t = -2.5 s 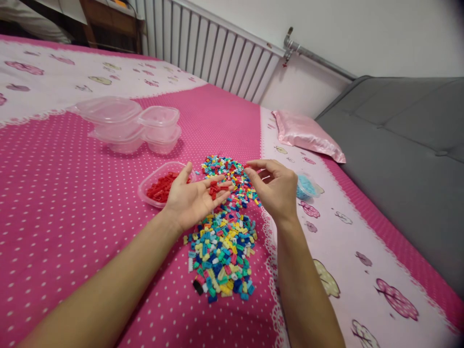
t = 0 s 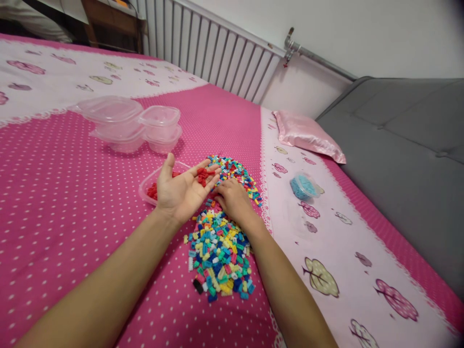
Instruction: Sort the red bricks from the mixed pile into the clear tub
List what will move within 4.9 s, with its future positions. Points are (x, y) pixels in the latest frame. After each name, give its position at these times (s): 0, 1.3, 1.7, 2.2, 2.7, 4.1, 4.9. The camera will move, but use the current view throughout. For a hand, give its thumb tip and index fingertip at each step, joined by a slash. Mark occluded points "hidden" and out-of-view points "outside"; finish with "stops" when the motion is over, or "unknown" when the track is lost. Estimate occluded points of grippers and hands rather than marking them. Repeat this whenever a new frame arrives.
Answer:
handful of red bricks: (205, 177) (217, 190) (217, 189) (204, 176) (205, 176) (217, 190) (211, 184)
left hand: (172, 153)/(208, 159) (193, 166)/(224, 176) (193, 166)/(224, 176) (171, 155)/(209, 161) (173, 155)/(209, 161) (193, 167)/(224, 176) (185, 162)/(217, 170)
right hand: (215, 197)/(212, 196) (239, 172)/(233, 161) (242, 172)/(235, 161) (230, 190)/(224, 184) (238, 199)/(234, 201) (238, 175)/(232, 172) (233, 195)/(231, 192)

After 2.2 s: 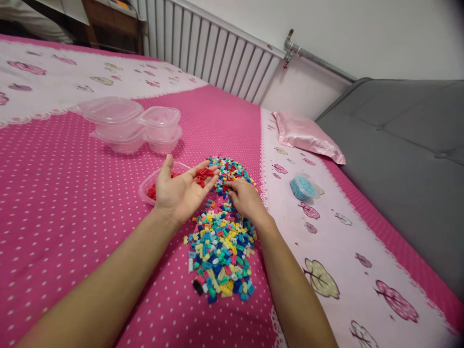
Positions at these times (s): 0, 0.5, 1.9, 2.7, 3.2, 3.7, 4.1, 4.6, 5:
handful of red bricks: (204, 177) (204, 177) (217, 191) (211, 185) (211, 185) (213, 187) (215, 189) (216, 189) (210, 184)
left hand: (171, 155)/(208, 162) (173, 156)/(209, 162) (193, 167)/(224, 176) (184, 163)/(216, 171) (186, 163)/(217, 172) (187, 165)/(218, 174) (190, 165)/(222, 176) (190, 166)/(221, 175) (185, 162)/(217, 170)
right hand: (230, 191)/(224, 184) (238, 199)/(233, 201) (237, 176)/(231, 173) (233, 195)/(231, 193) (233, 194)/(232, 195) (245, 172)/(244, 171) (246, 169)/(242, 164) (243, 170)/(238, 163) (232, 193)/(229, 192)

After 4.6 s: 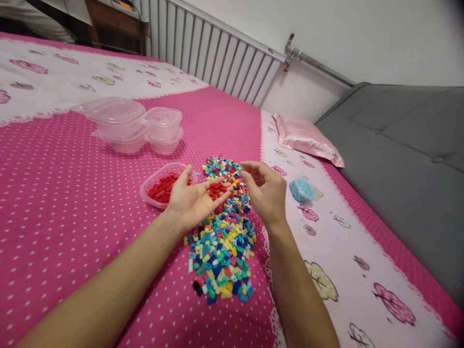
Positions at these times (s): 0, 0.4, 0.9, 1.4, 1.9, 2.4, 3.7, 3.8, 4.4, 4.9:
right hand: (245, 172)/(240, 165) (233, 195)/(230, 194) (218, 221)/(213, 220) (233, 184)/(227, 181) (247, 175)/(243, 170) (233, 199)/(229, 195) (243, 174)/(239, 169) (241, 174)/(237, 168) (241, 180)/(236, 175) (234, 196)/(223, 191)

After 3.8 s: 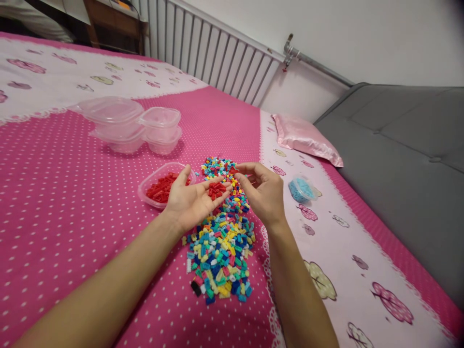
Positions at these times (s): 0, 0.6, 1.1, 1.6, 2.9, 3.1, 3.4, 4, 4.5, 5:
handful of red bricks: (216, 190) (212, 188) (210, 185) (210, 186) (213, 189) (214, 189) (214, 189) (214, 190) (216, 189) (187, 167)
left hand: (191, 166)/(223, 176) (186, 164)/(217, 172) (182, 163)/(216, 172) (183, 163)/(216, 172) (188, 165)/(221, 175) (189, 166)/(222, 176) (189, 166)/(221, 175) (189, 165)/(221, 176) (190, 165)/(221, 173) (148, 143)/(191, 149)
right hand: (239, 174)/(235, 168) (240, 180)/(235, 174) (232, 196)/(221, 191) (227, 199)/(224, 196) (239, 174)/(234, 166) (238, 174)/(232, 164) (232, 178)/(228, 166) (234, 176)/(232, 166) (235, 173)/(233, 166) (238, 172)/(236, 166)

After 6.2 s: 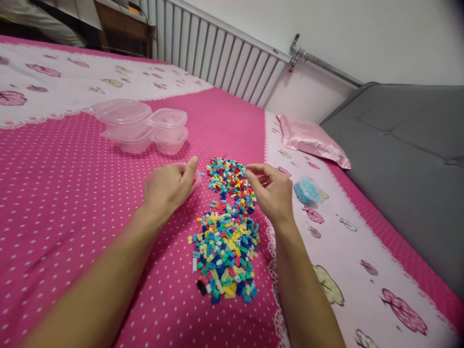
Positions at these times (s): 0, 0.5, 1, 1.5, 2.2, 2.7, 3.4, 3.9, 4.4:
left hand: (196, 160)/(187, 186) (204, 163)/(193, 177) (239, 210)/(234, 198) (243, 225)/(238, 214) (225, 210)/(229, 202) (234, 215)/(236, 202) (231, 215)/(236, 211) (228, 209)/(229, 214) (228, 211)/(231, 215)
right hand: (248, 172)/(246, 168) (259, 192)/(253, 189) (259, 203)/(250, 203) (249, 208)/(236, 207) (261, 201)/(253, 199) (256, 201)/(247, 199) (247, 203)/(237, 200) (243, 202)/(233, 197) (247, 203)/(233, 198)

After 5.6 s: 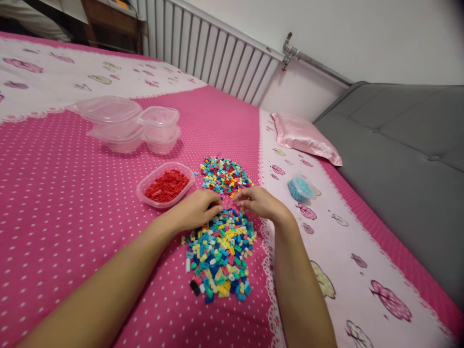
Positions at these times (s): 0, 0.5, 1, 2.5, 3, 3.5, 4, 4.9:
left hand: (222, 208)/(221, 214) (222, 207)/(222, 208) (222, 208)/(223, 209) (222, 209)/(224, 209) (224, 203)/(226, 203) (220, 181)/(231, 184) (213, 176)/(231, 187) (203, 166)/(220, 174)
right hand: (242, 204)/(232, 204) (262, 200)/(256, 192) (249, 204)/(252, 192) (245, 200)/(243, 196) (248, 194)/(245, 195) (244, 182)/(242, 182) (236, 183)/(231, 182) (235, 195)/(230, 191)

